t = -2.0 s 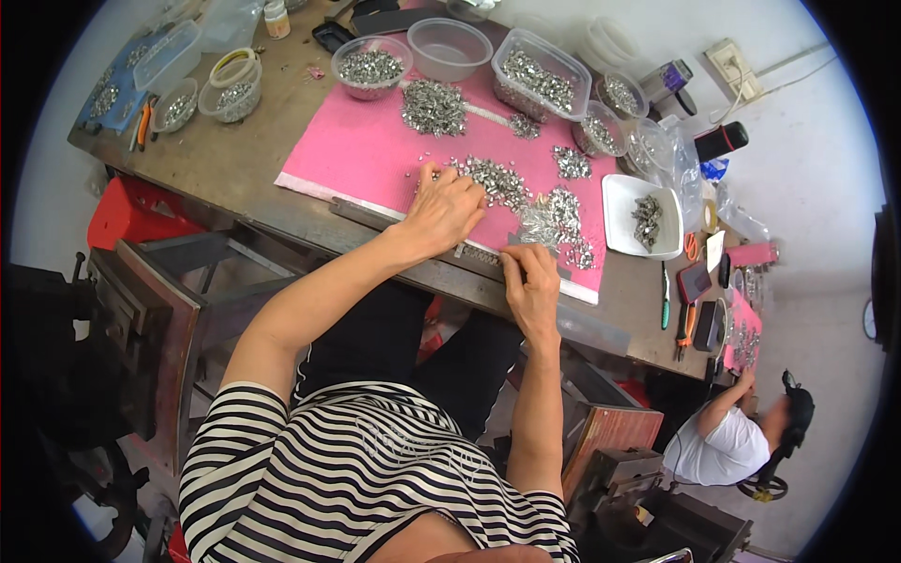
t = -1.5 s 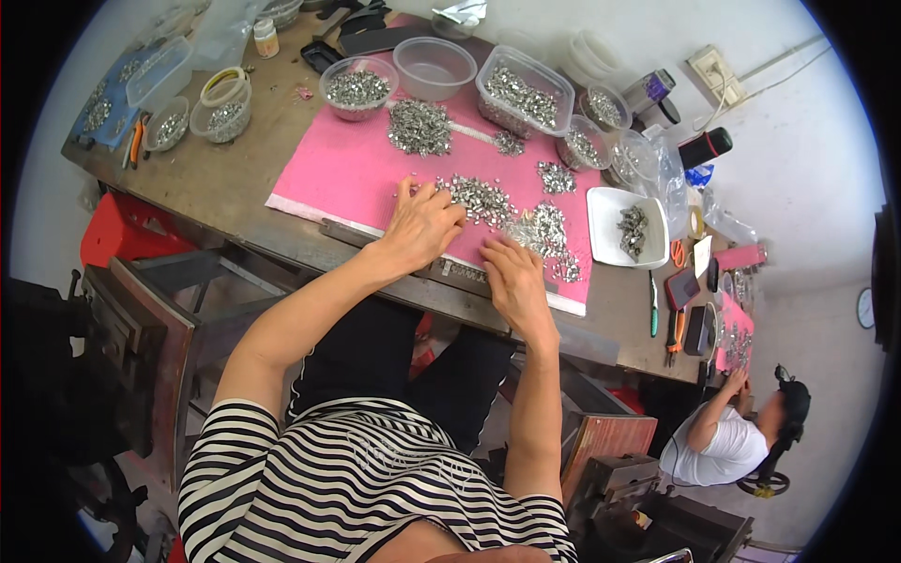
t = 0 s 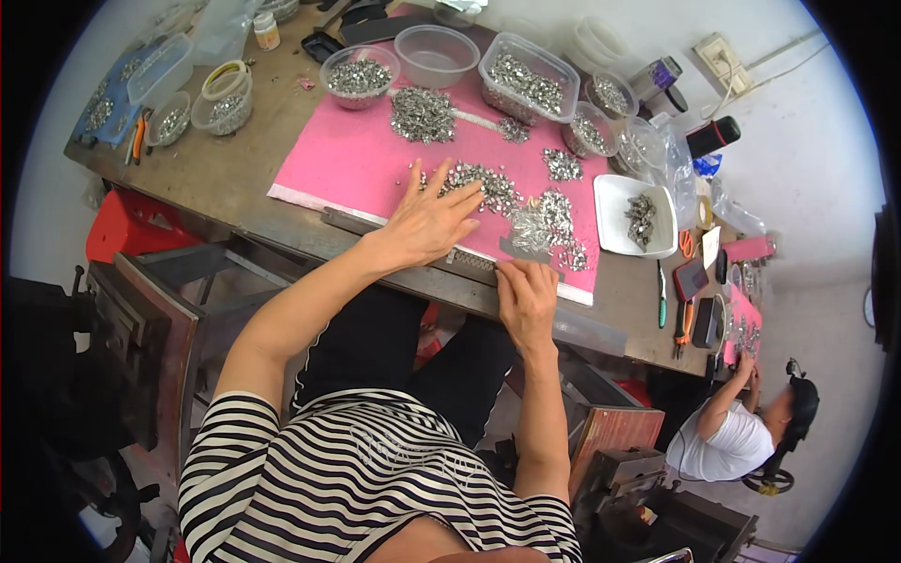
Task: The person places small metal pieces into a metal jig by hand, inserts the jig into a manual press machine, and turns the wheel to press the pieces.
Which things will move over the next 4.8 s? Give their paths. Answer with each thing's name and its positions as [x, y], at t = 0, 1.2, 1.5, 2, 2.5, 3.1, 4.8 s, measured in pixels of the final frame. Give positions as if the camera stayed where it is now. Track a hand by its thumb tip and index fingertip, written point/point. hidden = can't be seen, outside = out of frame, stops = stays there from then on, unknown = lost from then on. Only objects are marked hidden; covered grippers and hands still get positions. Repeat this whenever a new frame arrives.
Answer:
long dark metal jig: [445, 256] [444, 257] [443, 254] [444, 257] [434, 248] [473, 267] [500, 287]
left hand: [469, 222]/[476, 194] [477, 229]/[477, 224] [497, 270]/[498, 261] [420, 237]/[421, 225] [346, 227]/[347, 198] [479, 275]/[495, 249] unknown
right hand: [503, 271]/[504, 262] [506, 267]/[508, 263] [529, 263]/[527, 258] [504, 268]/[512, 262] [543, 263]/[546, 257] [529, 284]/[528, 274] outside

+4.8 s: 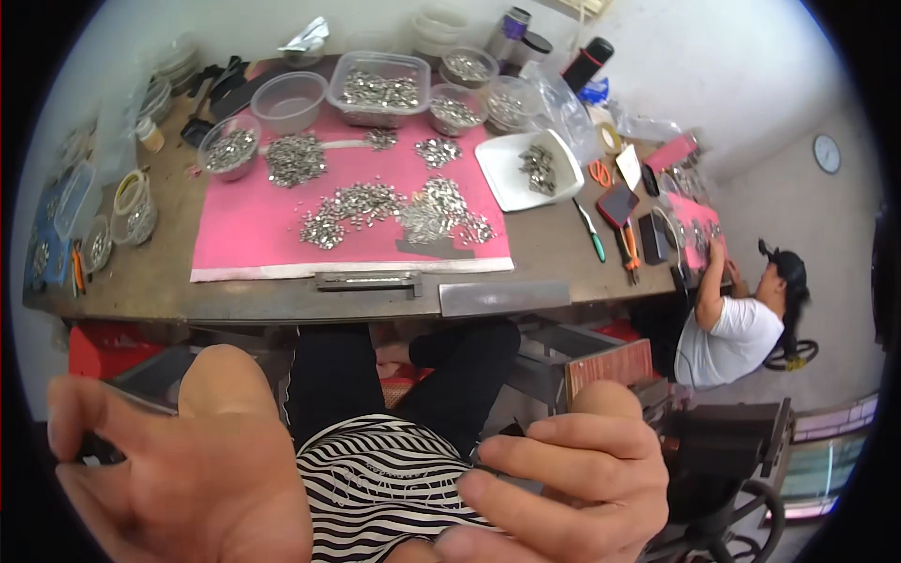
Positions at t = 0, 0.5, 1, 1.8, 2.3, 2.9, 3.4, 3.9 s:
right hand: outside/[436, 562] [471, 536]/[502, 506] [466, 553]/[499, 519] [461, 152]/[463, 152] [454, 192]/[458, 194] [411, 278]/[415, 271] [412, 285]/[409, 275] [409, 272]/[412, 268]

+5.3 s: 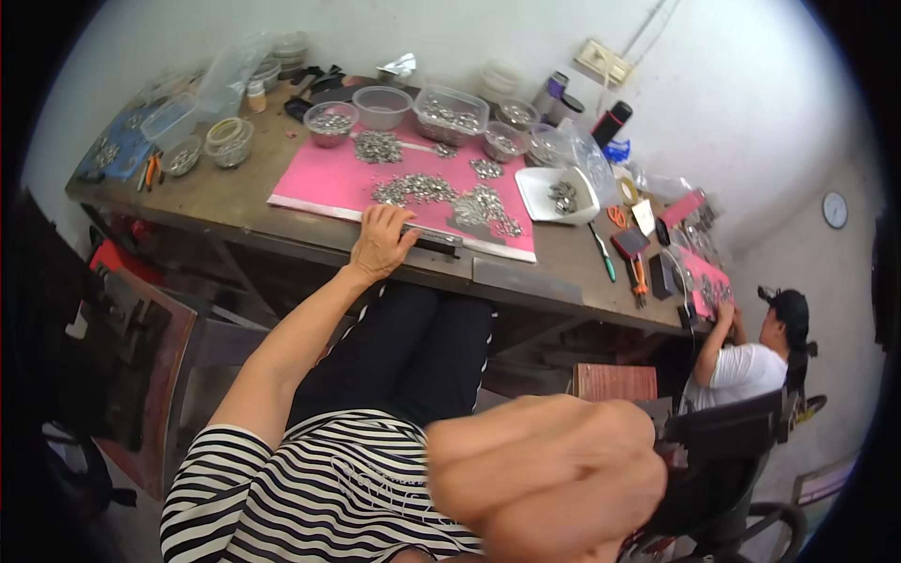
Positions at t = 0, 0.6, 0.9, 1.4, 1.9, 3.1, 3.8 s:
left hand: [419, 232]/[411, 216] [415, 231]/[407, 215] [417, 233]/[411, 215] [426, 247]/[420, 229] [427, 214]/[426, 206] [439, 193]/[443, 188] [441, 234]/[444, 231]
right hand: [481, 558]/[541, 542] [459, 544]/[534, 508] [473, 436]/[529, 435] [494, 258]/[501, 252] [471, 177]/[473, 176] [461, 244]/[463, 243] [453, 254]/[454, 249]

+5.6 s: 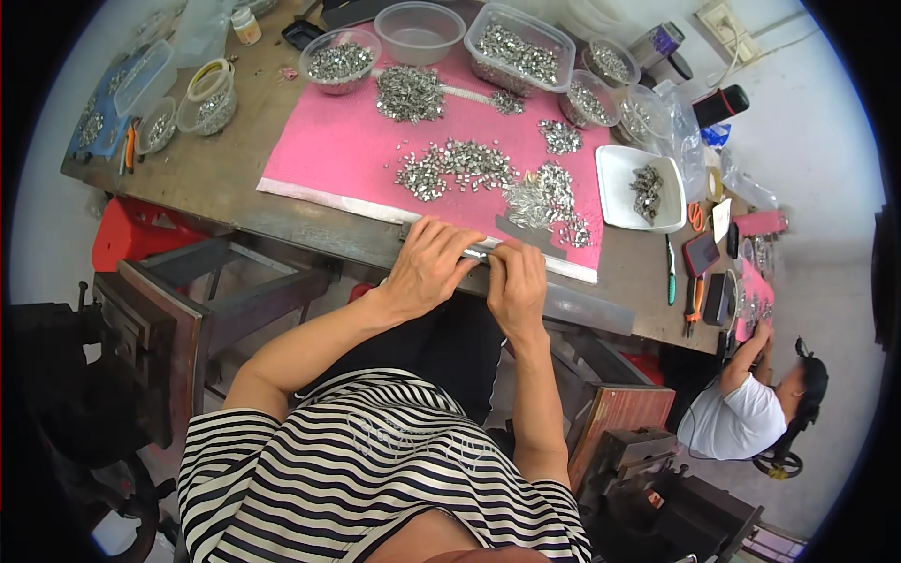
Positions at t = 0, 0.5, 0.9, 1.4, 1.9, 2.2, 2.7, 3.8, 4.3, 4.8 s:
left hand: [471, 261]/[477, 234] [510, 220]/[511, 214] [504, 215]/[503, 210] [505, 221]/[507, 218] [464, 215]/[467, 205] [466, 226]/[463, 217] [479, 249]/[478, 242] [468, 263]/[476, 238] [462, 251]/[466, 230] [428, 120]/[431, 102]
right hand: [497, 255]/[499, 253] [520, 257]/[521, 249] [521, 255]/[520, 249] [520, 254]/[519, 249] [536, 233]/[541, 231] [528, 228]/[538, 232] [539, 232]/[542, 232] [520, 244]/[522, 242] [542, 236]/[544, 230] [548, 254]/[551, 249]

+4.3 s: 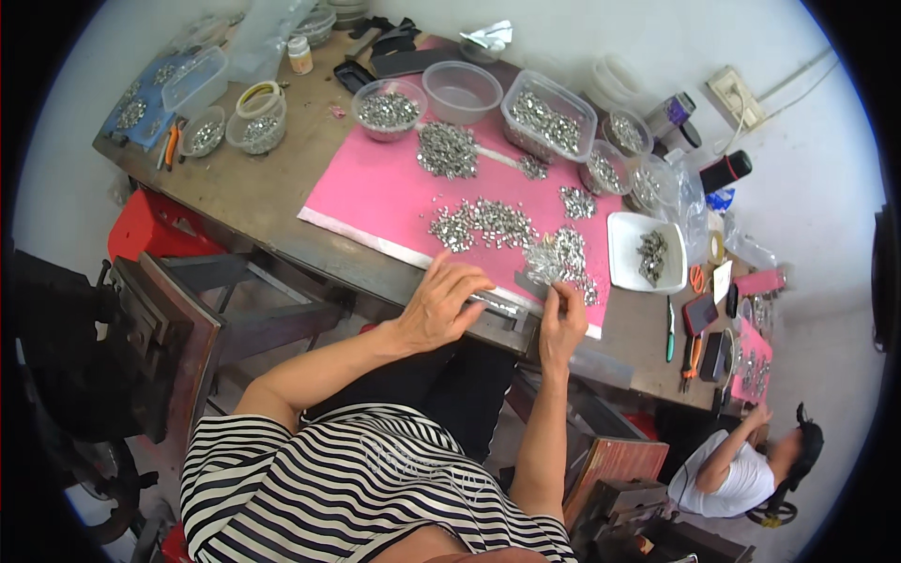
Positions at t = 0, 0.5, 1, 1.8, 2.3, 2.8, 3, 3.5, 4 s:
left hand: [480, 301]/[486, 281] [458, 177]/[463, 160] [457, 158]/[459, 151] [440, 139]/[444, 132] [485, 206]/[494, 202] [488, 261]/[495, 257] [481, 259]/[482, 255] [469, 250]/[474, 246] [469, 254]/[469, 253]
right hand: [552, 292]/[554, 287] [557, 309]/[559, 305] [571, 316]/[574, 313] [567, 308]/[570, 302] [562, 306]/[565, 301] [526, 279]/[526, 273] [514, 268]/[514, 262] [503, 271]/[508, 272] [501, 273]/[505, 268]

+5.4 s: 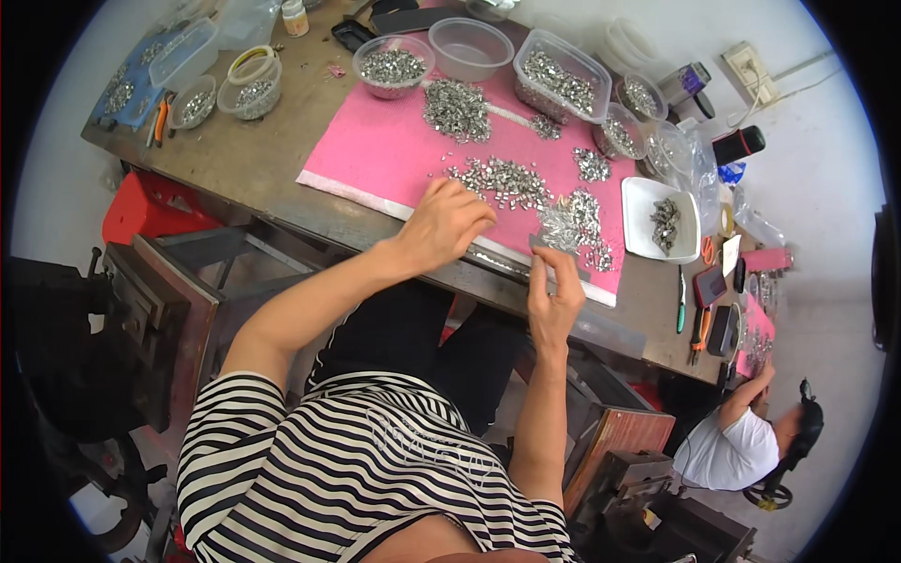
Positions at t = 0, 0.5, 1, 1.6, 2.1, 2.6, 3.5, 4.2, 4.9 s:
left hand: [485, 228]/[484, 223] [485, 223]/[491, 218] [482, 255]/[483, 249] [482, 262]/[482, 255] [465, 178]/[463, 172] [460, 145]/[457, 138] [462, 154]/[459, 148] [458, 148]/[451, 140] [457, 144]/[453, 142]
right hand: [535, 259]/[537, 251] [545, 270]/[548, 263] [538, 270]/[541, 267] [541, 269]/[542, 267] [542, 272]/[542, 272] [557, 233]/[559, 231] [551, 153]/[557, 154] [520, 229]/[523, 223] [518, 267]/[522, 264]

